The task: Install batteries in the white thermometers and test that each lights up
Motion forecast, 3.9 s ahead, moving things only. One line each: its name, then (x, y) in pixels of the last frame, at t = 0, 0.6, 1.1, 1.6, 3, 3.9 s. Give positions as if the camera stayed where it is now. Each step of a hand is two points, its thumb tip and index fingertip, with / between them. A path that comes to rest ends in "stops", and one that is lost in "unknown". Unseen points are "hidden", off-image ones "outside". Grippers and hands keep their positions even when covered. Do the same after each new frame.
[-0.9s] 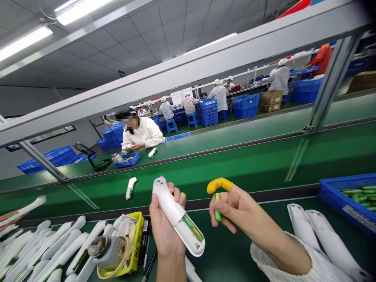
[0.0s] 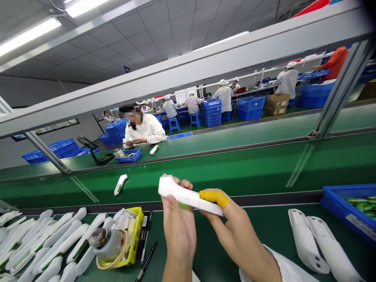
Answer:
white thermometer: (188, 197) (189, 211) (195, 205) (196, 197) (185, 172) (185, 172)
white thermometer: (305, 239) (305, 239) (305, 239) (305, 239) outside (185, 232)
left hand: (165, 190)/(171, 176) (173, 222)/(188, 195) (180, 218)/(194, 192) (180, 186)/(196, 181) (289, 261)/(294, 256) (166, 186)/(174, 179)
right hand: (205, 206)/(200, 198) (199, 218)/(192, 219) (200, 214)/(202, 226) (197, 204)/(203, 213) (368, 215)/(365, 211) (214, 199)/(213, 199)

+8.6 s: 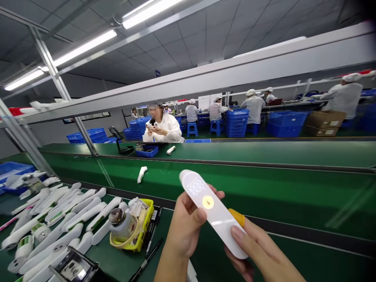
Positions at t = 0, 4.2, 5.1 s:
white thermometer: (213, 211) (213, 189) (213, 189)
left hand: (207, 209)/(212, 189) outside/(293, 279) (326, 270)/(292, 221)
right hand: (229, 220)/(221, 243) (326, 218)/(329, 218) outside

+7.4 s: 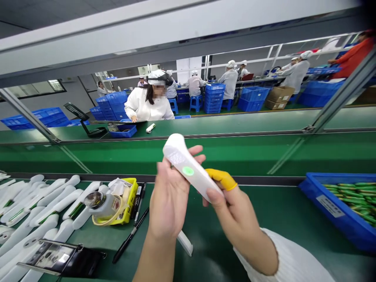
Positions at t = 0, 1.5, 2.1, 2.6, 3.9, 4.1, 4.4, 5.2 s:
white thermometer: (191, 170) (196, 187) (207, 168) (171, 168) stops
white thermometer: (184, 242) (184, 242) (184, 242) (184, 242) (195, 243) (191, 251) (182, 249) (185, 249)
black marker pen: (131, 234) (131, 234) (131, 234) (130, 233) (220, 222) (195, 223) (181, 226) (176, 223)
black pen cap: hidden hidden hidden hidden (172, 221) (171, 229) stops
left hand: (166, 158)/(178, 144) (189, 194)/(209, 172) (213, 228)/(209, 214) (117, 249)/(121, 250) (180, 245)/(178, 224) (182, 262)/(177, 238) (181, 260)/(170, 236) (180, 257)/(172, 236)
right hand: (206, 190)/(198, 179) (213, 197)/(205, 210) (209, 173)/(214, 179) (193, 183)/(193, 185) (203, 207)/(215, 224) (189, 218)/(200, 237) (184, 234)/(187, 237) (182, 236)/(182, 239)

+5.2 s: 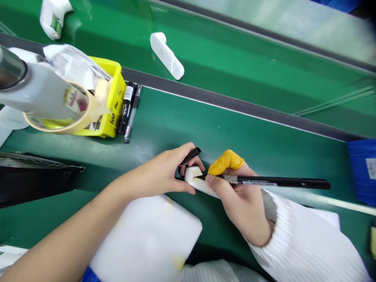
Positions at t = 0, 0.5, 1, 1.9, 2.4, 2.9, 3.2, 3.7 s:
black marker pen: (263, 181) (265, 182) (265, 178) (266, 178) (303, 180) (303, 206) hidden hidden
black pen cap: (189, 157) (190, 156) (190, 156) (190, 157) (193, 159) (196, 166) (228, 208) hidden
left hand: (198, 192)/(190, 169) (199, 190)/(190, 169) (199, 189)/(187, 167) (198, 191)/(187, 168) (202, 174)/(201, 168) (199, 169)/(203, 173) (236, 232)/(216, 191) unknown
right hand: (207, 173)/(212, 179) (209, 174)/(214, 182) (209, 168)/(215, 176) (211, 170)/(216, 179) (244, 161)/(250, 162) (246, 169)/(242, 186) (308, 195)/(253, 189) unknown

